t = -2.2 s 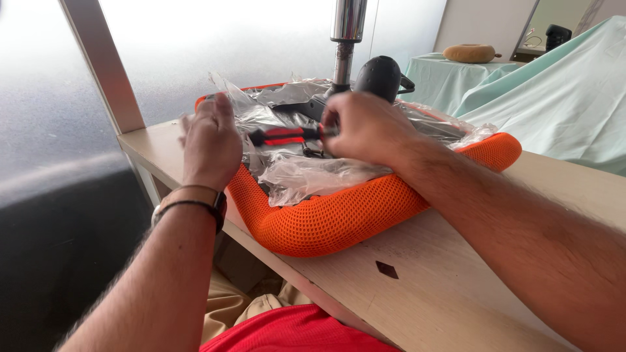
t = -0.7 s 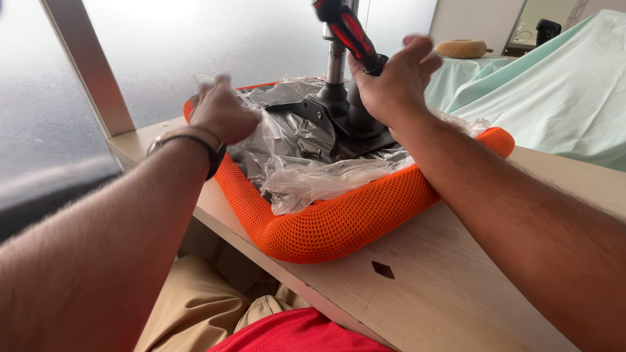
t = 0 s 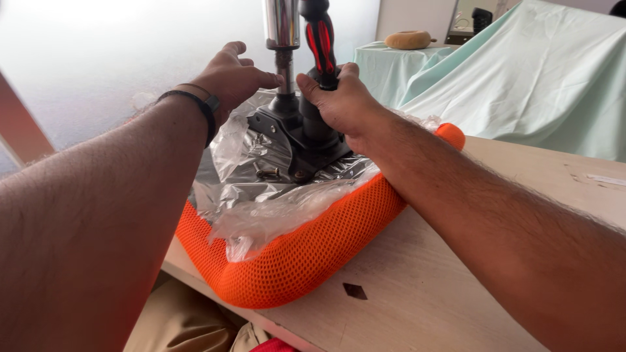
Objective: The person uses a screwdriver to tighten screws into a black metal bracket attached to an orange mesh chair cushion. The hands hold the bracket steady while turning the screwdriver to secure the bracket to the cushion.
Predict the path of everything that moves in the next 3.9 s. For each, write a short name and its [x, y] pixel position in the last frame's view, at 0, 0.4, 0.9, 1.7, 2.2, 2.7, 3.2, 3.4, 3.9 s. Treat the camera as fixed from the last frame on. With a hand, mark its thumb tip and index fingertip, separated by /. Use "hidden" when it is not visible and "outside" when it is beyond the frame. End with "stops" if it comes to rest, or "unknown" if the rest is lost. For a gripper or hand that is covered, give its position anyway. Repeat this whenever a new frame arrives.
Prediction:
orange mesh chair seat with black bracket: [298, 186] [301, 183] [300, 183] [277, 188] [287, 173] [281, 178] [282, 184] [285, 183] [275, 191]
red and black screwdriver: [322, 51] [320, 57] [309, 58] [310, 58] [332, 45] [330, 54] [383, 127] [390, 123] [387, 114]
left hand: [279, 84]/[241, 47] [305, 78]/[294, 62] [304, 77]/[301, 69] [290, 63]/[279, 60] [285, 73]/[270, 60] [298, 63]/[278, 65] outside/[263, 15] outside/[262, 13] outside/[239, 1]
right hand: [298, 75]/[326, 76] [298, 79]/[330, 79] [298, 83]/[338, 67] [307, 81]/[343, 62] [325, 71]/[359, 68] [335, 74]/[353, 67] [399, 147]/[435, 126] [399, 143]/[435, 134] [391, 128]/[402, 124]

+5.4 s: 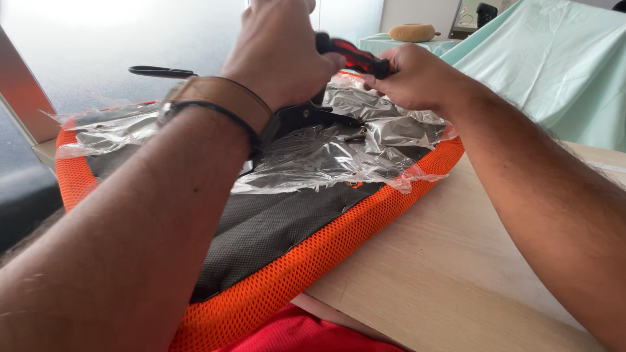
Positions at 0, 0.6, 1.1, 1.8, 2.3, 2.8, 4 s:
red and black screwdriver: [362, 61] [249, 65] [209, 82] [198, 81] [183, 68] [175, 69] [201, 63]
left hand: [336, 52]/[302, 15] outside/[234, 24] outside/[188, 19] outside/[168, 12] outside outside outside
right hand: [362, 80]/[366, 85] [347, 144]/[339, 119] [350, 129]/[348, 123] [242, 156]/[231, 145] [245, 158]/[235, 142] [237, 168]/[236, 157] [234, 168]/[240, 157]

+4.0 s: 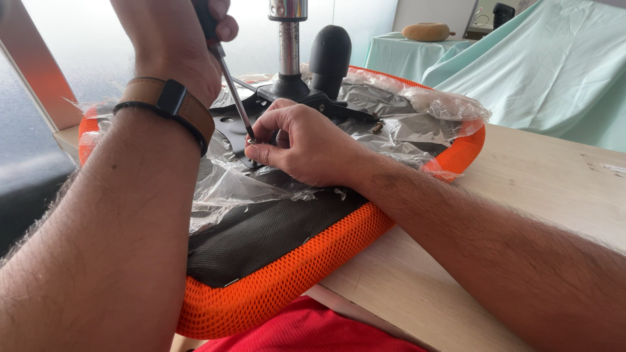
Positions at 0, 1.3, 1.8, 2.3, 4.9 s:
red and black screwdriver: [216, 49] [250, 47] [245, 74] [246, 82] hidden
right hand: [246, 157]/[252, 147] [246, 132]/[247, 127] [243, 129]/[241, 127] [247, 134]/[245, 129] [241, 137]/[245, 129]

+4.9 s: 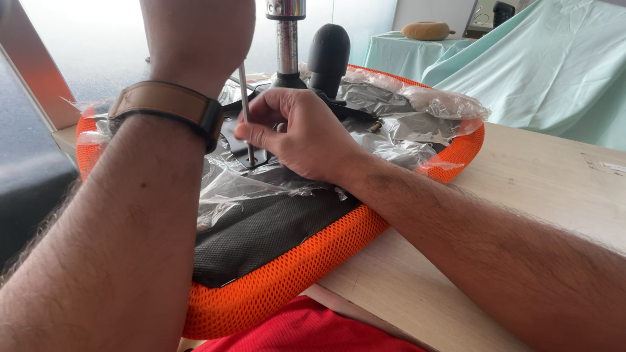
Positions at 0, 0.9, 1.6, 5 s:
right hand: [241, 132]/[244, 125] [242, 126]/[238, 121] [240, 123]/[237, 118] [237, 121]/[233, 111]

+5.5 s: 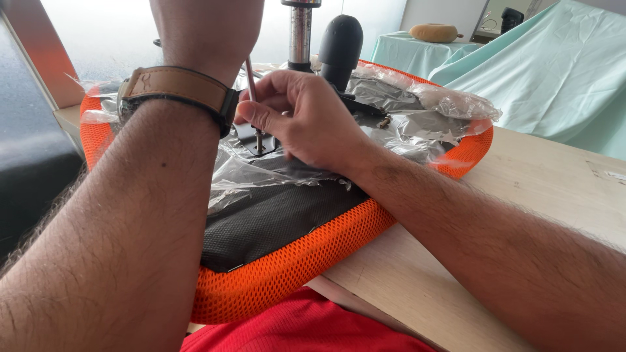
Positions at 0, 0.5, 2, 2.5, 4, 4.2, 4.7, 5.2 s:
red and black screwdriver: hidden [276, 55] [259, 81] [260, 88] [255, 100] outside outside outside
right hand: [246, 113]/[246, 106] [245, 122]/[266, 119] [250, 109]/[248, 110] [254, 111]/[249, 109] [251, 118]/[242, 120] [251, 121]/[255, 121] [252, 117]/[247, 120] [250, 119]/[245, 116]

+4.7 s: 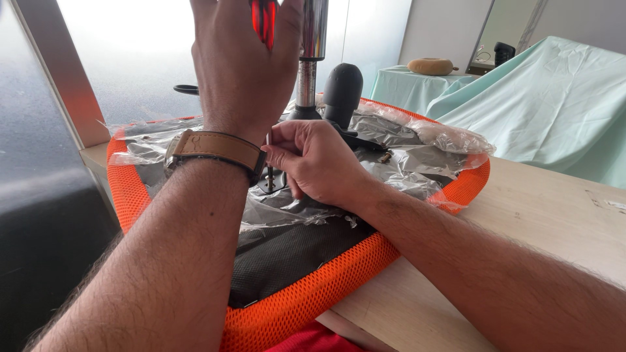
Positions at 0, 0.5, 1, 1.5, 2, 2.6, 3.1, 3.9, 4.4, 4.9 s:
red and black screwdriver: [264, 29] [256, 27] [256, 22] [266, 135] [266, 140] [258, 27] [248, 19] [258, 26] [266, 136] [270, 134]
left hand: [286, 4]/outside [273, 2]/[258, 1] [268, 5]/outside outside/[257, 7] [265, 17]/[260, 10] [274, 9]/outside [264, 0]/[258, 15] [281, 17]/[254, 5] [259, 0]/[257, 19] [260, 3]/[264, 14]

